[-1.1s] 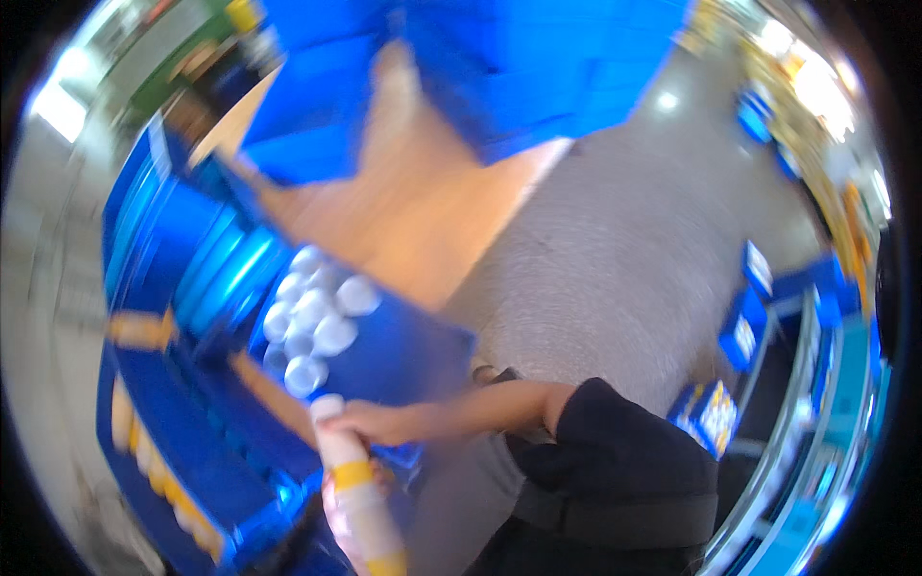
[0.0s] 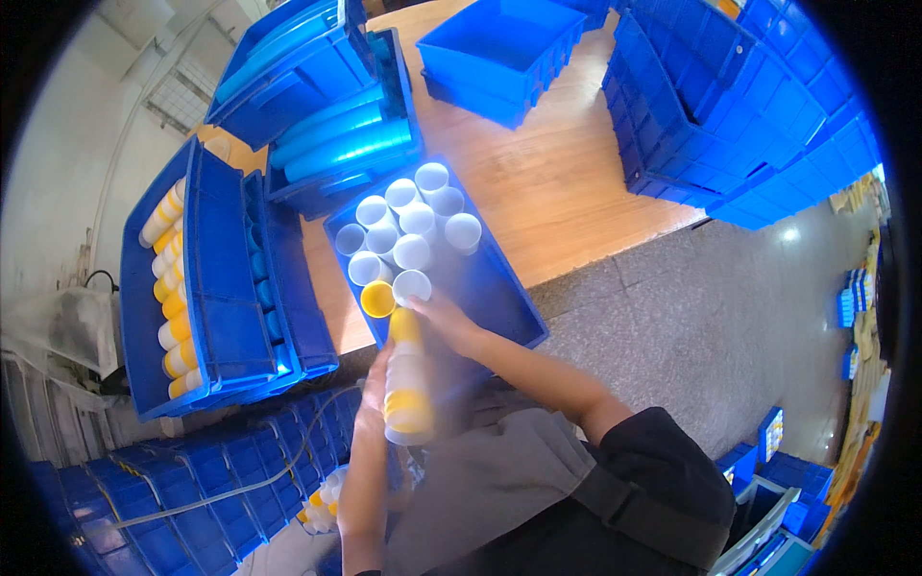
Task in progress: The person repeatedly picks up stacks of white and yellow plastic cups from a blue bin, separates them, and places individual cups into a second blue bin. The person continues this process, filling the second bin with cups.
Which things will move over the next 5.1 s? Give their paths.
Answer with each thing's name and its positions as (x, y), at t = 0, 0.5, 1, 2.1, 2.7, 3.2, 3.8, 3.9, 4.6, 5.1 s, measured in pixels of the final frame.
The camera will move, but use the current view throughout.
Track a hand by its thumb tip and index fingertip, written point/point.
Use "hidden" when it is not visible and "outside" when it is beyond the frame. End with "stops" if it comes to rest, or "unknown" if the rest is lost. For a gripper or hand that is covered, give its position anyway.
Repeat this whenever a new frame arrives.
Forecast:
stack of white and yellow cups: (408, 377) (426, 366) (424, 387) (412, 418) (462, 423) (446, 435) (410, 374) (409, 371) (437, 355) hidden
yellow plastic cup: hidden hidden (435, 318) (480, 262) stops
translucent plastic cup: hidden hidden hidden (415, 366) (393, 331) stops
translucent plastic cup: hidden hidden hidden hidden (486, 306) (474, 333) (473, 330) (472, 329) (463, 312) (465, 314)
left hand: (387, 338)/(420, 346) (408, 324)/(435, 334) (403, 344)/(442, 352) (390, 408)/(422, 408) (437, 482)/(448, 411) (426, 427)/(415, 422) (383, 377)/(384, 374) (387, 366)/(388, 364) (412, 349)/(417, 336) (200, 332)/(197, 318)
right hand: (409, 298)/(406, 287) (428, 245)/(417, 264) (436, 314)/(422, 325) (411, 358)/(404, 364) (501, 316)/(477, 334) (492, 442)/(457, 402) (487, 348)/(470, 333) (471, 372)/(463, 369) (484, 339)/(469, 317) (509, 342)/(509, 304)

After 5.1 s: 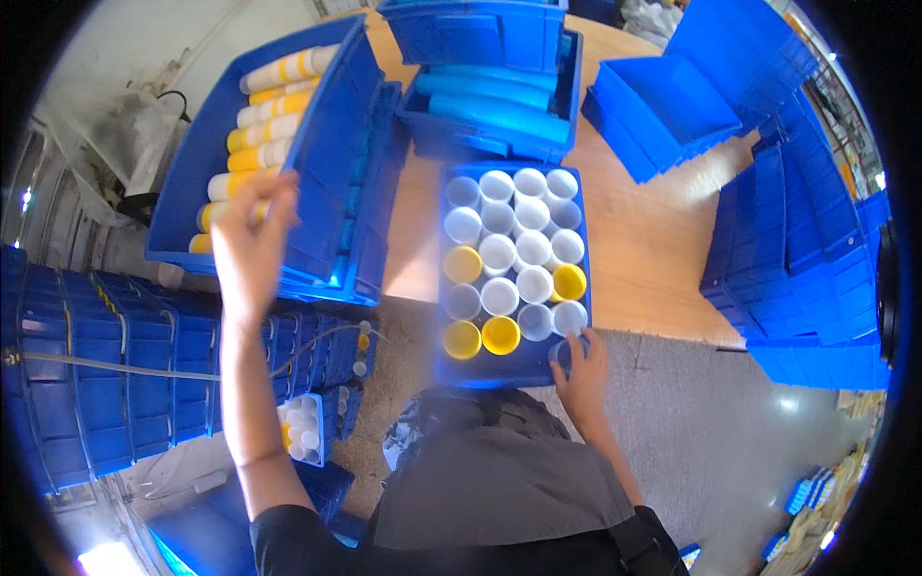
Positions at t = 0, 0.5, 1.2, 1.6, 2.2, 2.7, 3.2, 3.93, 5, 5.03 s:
stack of white and yellow cups: hidden hidden hidden hidden (438, 468) (423, 454) (394, 437) (384, 407) (415, 394) (404, 399)
shallow blue bin: (511, 274) (511, 274) (511, 274) (511, 274) (511, 274) (511, 274) (511, 274) (511, 274) (343, 501) (334, 502)
yellow plastic cup: (462, 264) (462, 264) (462, 264) (462, 264) (462, 264) (462, 264) (462, 264) (462, 264) (299, 503) (293, 506)
white plastic cup: (497, 252) (497, 252) (497, 252) (497, 252) (497, 252) (497, 252) (497, 252) (497, 252) (312, 494) (304, 495)
yellow plastic cup: (568, 281) (568, 281) (568, 281) (568, 281) (568, 281) (568, 281) (568, 281) (568, 281) (358, 487) (347, 485)
white plastic cup: (534, 284) (534, 284) (534, 284) (534, 284) (534, 284) (534, 284) (534, 284) (534, 284) (342, 500) (333, 499)
white plastic cup: (498, 297) (498, 297) (498, 297) (498, 297) (498, 297) (498, 297) (498, 297) (498, 297) (325, 512) (318, 512)
translucent plastic cup: (462, 301) (462, 301) (462, 301) (462, 301) (462, 301) (462, 301) (462, 301) (462, 301) (311, 520) (307, 522)
translucent plastic cup: (534, 321) (534, 321) (534, 321) (534, 321) (534, 321) (534, 321) (534, 321) (534, 321) (357, 518) (349, 517)
white plastic cup: (569, 317) (569, 317) (569, 317) (569, 317) (569, 317) (569, 317) (569, 317) (569, 317) (377, 505) (366, 500)
yellow plastic cup: (500, 334) (500, 334) (500, 334) (500, 334) (500, 334) (500, 334) (500, 334) (500, 334) (343, 527) (337, 527)
yellow plastic cup: (461, 340) (461, 340) (461, 340) (461, 340) (461, 340) (461, 340) (461, 340) (461, 340) (329, 534) (325, 535)
translucent plastic cup: (569, 354) (570, 356) (570, 356) (570, 356) (570, 356) (570, 356) (570, 356) (570, 356) (395, 524) (386, 518)
translucent plastic cup: hidden hidden hidden hidden (611, 339) (534, 361) (534, 361) (534, 361) (370, 539) (364, 536)
white plastic cup: hidden hidden hidden hidden (481, 414) (448, 403) (493, 364) (494, 366) (353, 548) (350, 546)
yellow plastic cup: hidden hidden hidden hidden hidden hidden (417, 392) (457, 361) (337, 555) (336, 554)
left hand: (287, 200)/(289, 184) (292, 71)/(292, 54) (339, 141)/(324, 108) (542, 385)/(534, 348) (440, 435)/(462, 427) (418, 450)/(444, 442) (394, 421)/(422, 428) (351, 401)/(372, 382) (367, 547)/(370, 542) (362, 543)/(365, 538)
right hand: (552, 365)/(572, 332) (562, 393)/(586, 372) (525, 342)/(546, 319) (486, 323)/(516, 284) (600, 347)/(619, 322) (494, 412)/(484, 388) (480, 389)/(478, 352) (441, 435)/(440, 375) (430, 426)/(426, 366) (421, 431)/(416, 370)

